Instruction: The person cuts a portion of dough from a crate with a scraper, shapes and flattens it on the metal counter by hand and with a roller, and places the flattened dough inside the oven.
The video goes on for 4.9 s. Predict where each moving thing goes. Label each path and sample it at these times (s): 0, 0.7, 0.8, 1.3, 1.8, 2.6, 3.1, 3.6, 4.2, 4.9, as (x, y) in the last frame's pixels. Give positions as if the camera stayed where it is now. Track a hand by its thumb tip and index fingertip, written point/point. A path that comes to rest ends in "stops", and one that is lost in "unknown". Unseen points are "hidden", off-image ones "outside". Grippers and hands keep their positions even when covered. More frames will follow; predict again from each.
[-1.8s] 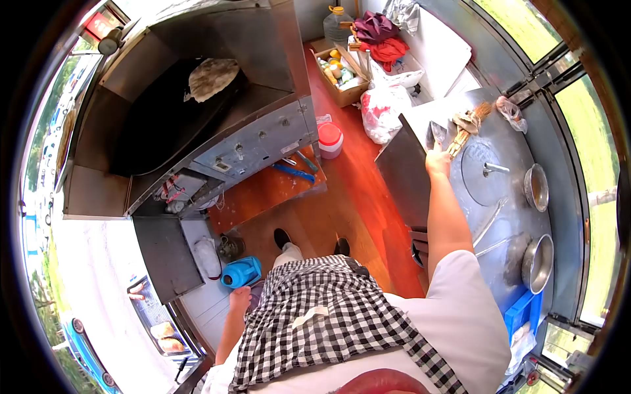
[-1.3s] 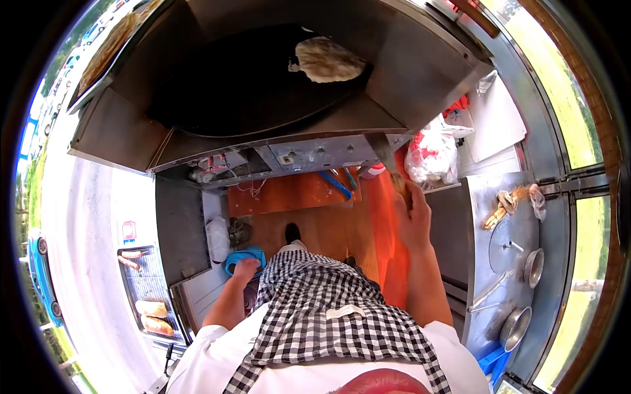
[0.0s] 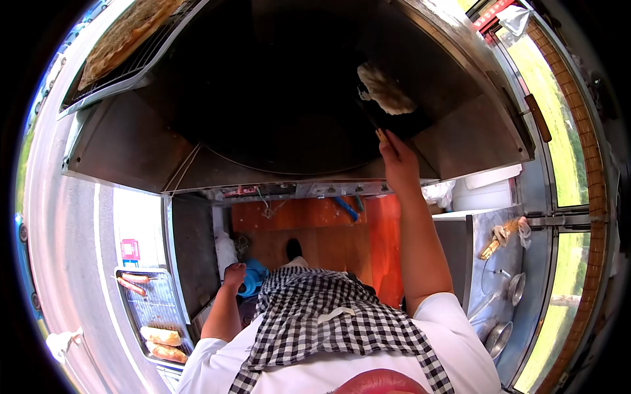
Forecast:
metal scraper with wooden handle: (376, 126) (376, 116) (374, 114) (383, 141) (431, 189) (492, 256) (488, 241) (485, 239) hidden hidden
left hand: (244, 264)/(246, 268) (240, 269)/(242, 274) (241, 272)/(243, 277) (242, 270)/(242, 274) (261, 279)/(262, 279) (295, 280)/(294, 279) (294, 303)/(294, 303) (294, 316)/(293, 320) (271, 309)/(267, 309) (286, 314)/(282, 307)
right hand: (384, 141)/(387, 130) (379, 126)/(386, 116) (377, 127)/(385, 117) (387, 157)/(393, 140) (434, 212)/(437, 194) (486, 263)/(489, 261) (482, 242)/(483, 245) (476, 241)/(483, 244) (415, 250)/(414, 252) (385, 277)/(384, 274)

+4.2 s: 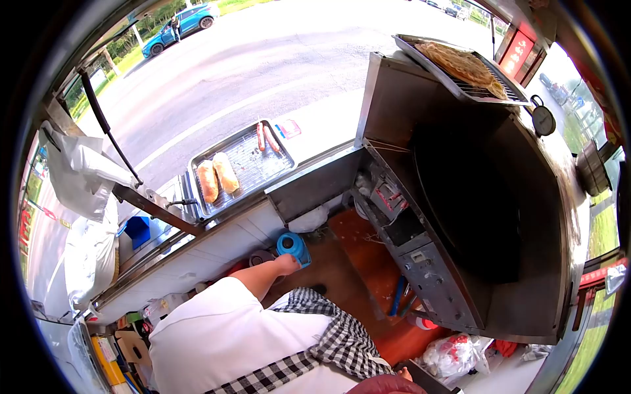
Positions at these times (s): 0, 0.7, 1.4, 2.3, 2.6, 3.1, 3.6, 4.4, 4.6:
left hand: (301, 268)/(295, 267) (309, 280)/(309, 277) (311, 334)/(307, 322) (281, 288)/(275, 283) (298, 291)/(295, 285) (345, 328)/(344, 321) (333, 335)/(331, 326) outside outside
right hand: (407, 366)/(404, 367) (367, 358)/(368, 356) (360, 357)/(354, 358) (344, 380)/(336, 381) outside outside outside outside outside

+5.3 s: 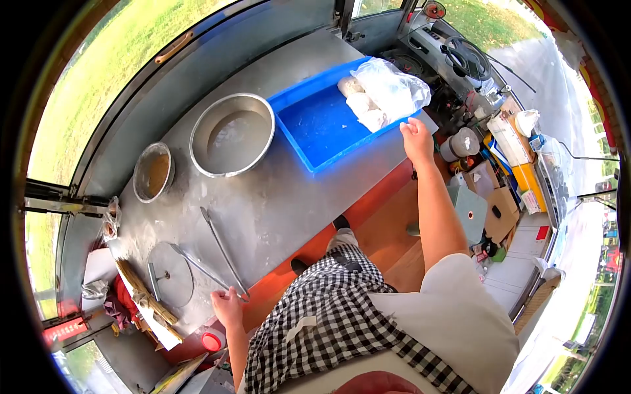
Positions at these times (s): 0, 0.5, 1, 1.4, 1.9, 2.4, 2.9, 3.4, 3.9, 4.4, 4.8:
blue plastic crate: (342, 111) (342, 111) (342, 111) (342, 111) (368, 119) (369, 120) (377, 119) stops
translucent white plastic bag: (393, 88) (384, 89) (413, 116) (397, 161) (370, 79) (405, 70) stops
clear plastic sheet: (365, 106) (365, 106) (365, 106) (365, 106) (365, 106) (365, 106) (365, 106) (363, 128) (364, 126) (408, 107) (403, 100)
left hand: (229, 288)/(224, 294) (294, 218)/(283, 214) (347, 162)/(340, 167) (343, 123)/(330, 115) (326, 116)/(313, 113) (338, 165)/(330, 160) (311, 108)/(304, 98) (311, 169)/(302, 161) (317, 175)/(308, 165) (317, 172)/(309, 161) (279, 201)/(269, 194)
right hand: (400, 124)/(408, 120) (400, 94)/(409, 87) (425, 127)/(429, 127) (397, 172)/(396, 181) (371, 58)/(366, 70) (380, 102)/(382, 92) (355, 130)/(352, 125) (328, 127)/(329, 126) (325, 118)/(327, 120) (418, 72)/(423, 70) (400, 109)/(399, 95)

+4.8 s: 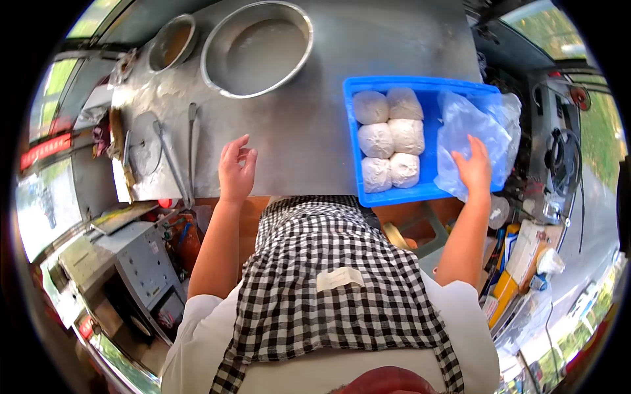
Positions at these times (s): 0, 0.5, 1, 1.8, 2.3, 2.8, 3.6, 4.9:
metal scraper with wooden handle: (129, 180) (129, 180) (129, 180) (127, 179) (132, 185) (139, 170) (261, 60) (428, 186)
metal tongs: (181, 160) (176, 151) (155, 148) (151, 133) stops
left hand: (253, 152)/(248, 139) (185, 173)/(181, 171) (155, 162)/(154, 163) (127, 191)/(122, 195) (130, 203)/(132, 204) (138, 206)/(133, 193) (195, 140)/(198, 131) (375, 125)/(382, 114)
right hand: (459, 151)/(471, 137) (413, 117)/(423, 106) (271, 135)/(277, 119) (245, 146)/(249, 131) (207, 152)/(207, 140) (187, 169)/(188, 158) (248, 69)/(249, 81) (443, 195)/(446, 188)

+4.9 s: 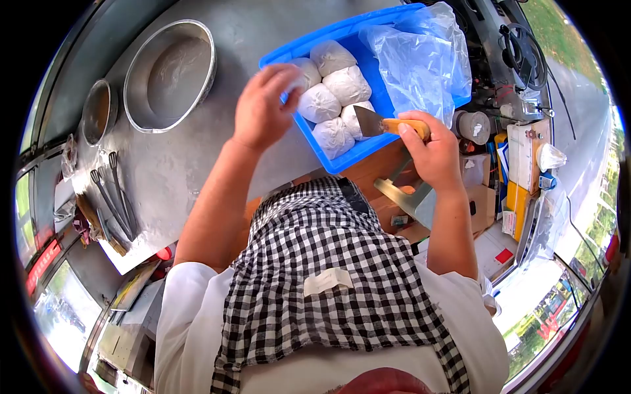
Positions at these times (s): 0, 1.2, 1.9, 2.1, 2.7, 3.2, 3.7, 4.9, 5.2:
metal scraper with wooden handle: (386, 125) (365, 132) (362, 132) (360, 131) (360, 130) (371, 107) (355, 100) stops
left hand: (299, 89)/(300, 74) (344, 151)/(336, 147) (341, 150)/(333, 149) (340, 149)/(332, 149) (338, 150)/(331, 150) (357, 147)/(356, 126) (380, 148)/(365, 111) (372, 154)/(367, 126) (353, 159)/(357, 135)
right hand: (403, 127)/(403, 118) (373, 131)/(377, 124) (369, 131)/(373, 124) (369, 131)/(371, 123) (367, 128)/(371, 121) (393, 116)/(388, 100) (380, 103)/(372, 92) (374, 110)/(366, 101) (371, 105)/(365, 99)

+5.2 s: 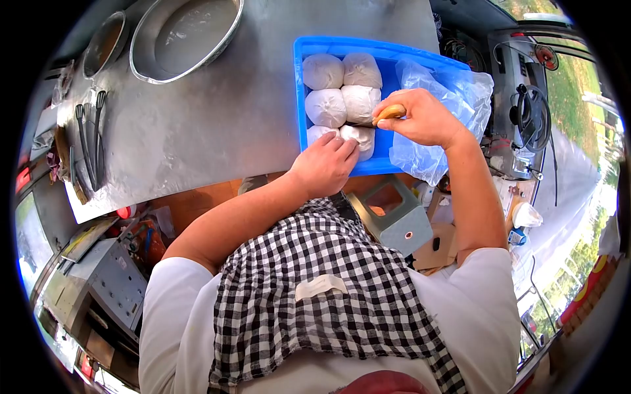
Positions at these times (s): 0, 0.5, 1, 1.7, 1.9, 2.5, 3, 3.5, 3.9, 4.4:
metal scraper with wooden handle: (378, 118) (416, 144) (400, 142) (386, 125) (343, 91) (151, 122) (115, 189) (105, 257) (98, 252) (88, 245)
white dough ball: (358, 142) (358, 142) (368, 139) (325, 101) (245, 93) (155, 146) (178, 144) stops
left hand: (345, 171)/(357, 147) (349, 171)/(361, 142) (349, 177)/(363, 137) (349, 111)/(323, 78) (221, 70)/(251, 65) (146, 152)/(149, 144) (95, 267)/(84, 275) (130, 390)/outside (194, 301)/(195, 304) (212, 308)/(215, 307)
right hand: (384, 124)/(380, 116) (432, 139)/(429, 136) (414, 138)/(409, 136) (409, 130)/(404, 119) (385, 89)/(375, 80) (144, 101)/(153, 93) (102, 186)/(109, 167) (90, 254)/(93, 245) (81, 245)/(89, 242) (82, 240)/(86, 241)

